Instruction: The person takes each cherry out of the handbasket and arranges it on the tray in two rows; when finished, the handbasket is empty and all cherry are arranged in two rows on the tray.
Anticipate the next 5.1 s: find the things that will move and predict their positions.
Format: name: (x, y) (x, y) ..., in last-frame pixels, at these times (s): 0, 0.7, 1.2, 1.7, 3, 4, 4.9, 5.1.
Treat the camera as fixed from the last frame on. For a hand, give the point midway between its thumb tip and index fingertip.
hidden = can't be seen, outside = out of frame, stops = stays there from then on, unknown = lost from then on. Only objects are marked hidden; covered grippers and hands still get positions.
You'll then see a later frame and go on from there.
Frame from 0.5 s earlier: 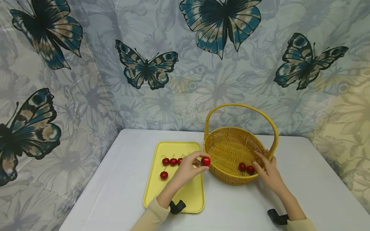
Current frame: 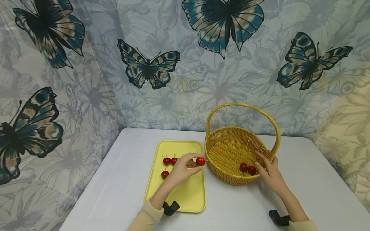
red cherry: (200, 161) (187, 166) (180, 167) (176, 167) (172, 174) stops
left hand: (209, 163) (193, 167) (186, 168) (183, 169) (180, 175) stops

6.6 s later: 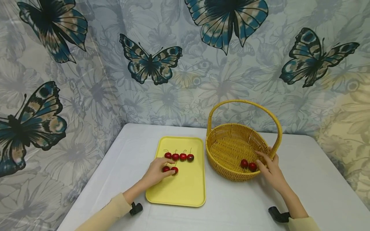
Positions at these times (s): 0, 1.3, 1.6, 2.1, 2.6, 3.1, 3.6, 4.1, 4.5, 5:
red cherry: (244, 164) (244, 164) (244, 164) (244, 164) (244, 164) (244, 164) (244, 165) (243, 163) (242, 158) (239, 154)
left hand: (180, 168) (228, 158) (240, 160) (250, 161) (251, 161) (251, 164) (251, 165) (250, 164) (248, 159) (246, 155)

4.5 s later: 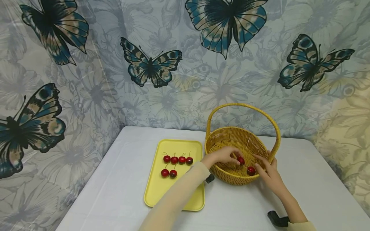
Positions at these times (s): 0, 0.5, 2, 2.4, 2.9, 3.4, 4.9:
red cherry: (241, 161) (238, 157) (210, 162) (200, 166) (190, 169) (187, 170) (182, 172)
left hand: (247, 162) (245, 158) (218, 164) (209, 168) (200, 171) (197, 172) (189, 173)

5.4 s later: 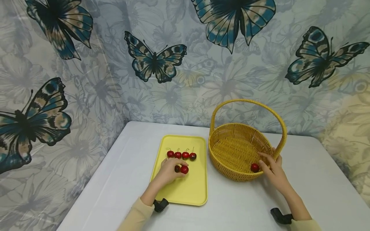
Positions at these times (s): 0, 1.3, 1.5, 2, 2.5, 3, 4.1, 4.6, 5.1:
left hand: (192, 171) (191, 172) (192, 172) (191, 170) (195, 169) (209, 165) (251, 168) (260, 166) (261, 165)

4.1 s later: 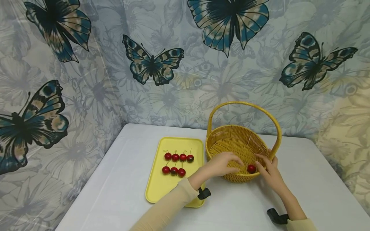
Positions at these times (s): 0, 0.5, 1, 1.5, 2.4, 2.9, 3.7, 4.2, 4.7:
red cherry: (251, 169) (251, 169) (251, 169) (252, 168) (250, 166) (248, 165) (246, 164) (243, 163) (241, 162)
left hand: (247, 169) (256, 167) (257, 166) (260, 169) (260, 168) (258, 168) (255, 166) (252, 164) (250, 164)

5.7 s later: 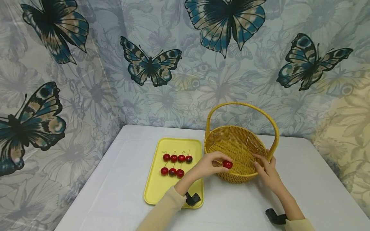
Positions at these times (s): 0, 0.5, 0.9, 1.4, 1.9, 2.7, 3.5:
red cherry: (227, 164) (212, 168) (203, 168) (193, 169) (188, 171) (188, 173) (188, 173)
left hand: (236, 166) (219, 169) (209, 169) (200, 169) (196, 171) stops

